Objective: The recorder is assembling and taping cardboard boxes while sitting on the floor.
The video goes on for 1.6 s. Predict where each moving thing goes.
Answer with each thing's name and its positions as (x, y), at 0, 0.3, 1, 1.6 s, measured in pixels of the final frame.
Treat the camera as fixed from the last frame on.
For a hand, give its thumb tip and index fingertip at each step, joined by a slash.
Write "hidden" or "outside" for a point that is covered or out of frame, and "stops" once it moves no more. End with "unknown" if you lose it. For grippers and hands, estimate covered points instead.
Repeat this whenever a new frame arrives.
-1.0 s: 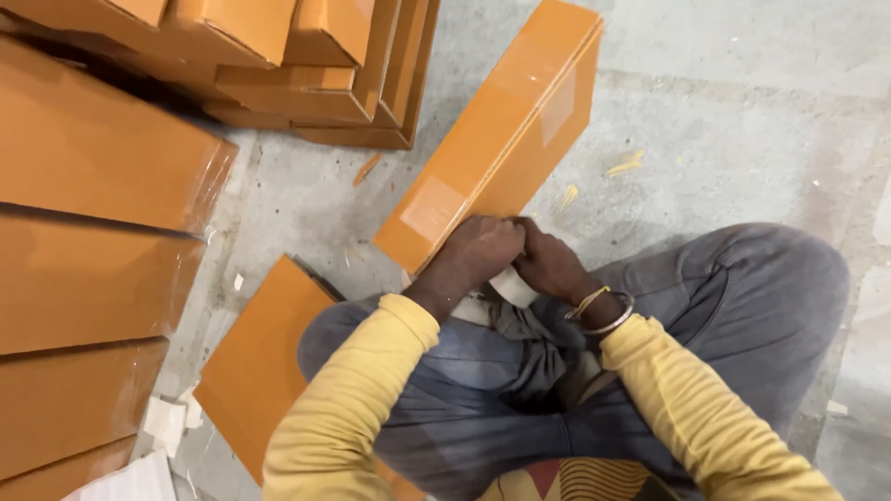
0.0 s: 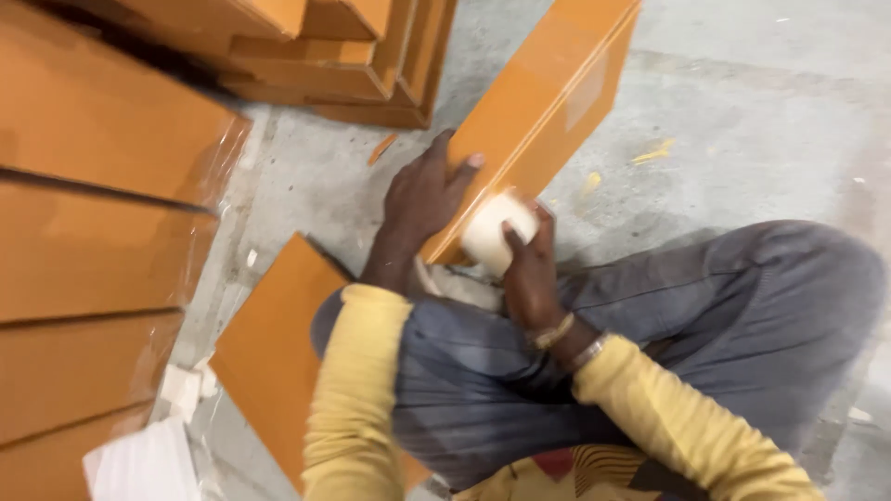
taped orange cardboard box: (536, 122) (543, 101) (326, 174) hidden
roll of clear tape: (497, 231) (546, 234) (574, 234) (557, 223)
left hand: (471, 154)/(448, 133) (486, 164)/(436, 143) (411, 264)/(201, 233) outside
right hand: (508, 226)/(520, 200) (557, 226)/(562, 206) (585, 226)/(590, 205) (565, 216)/(571, 194)

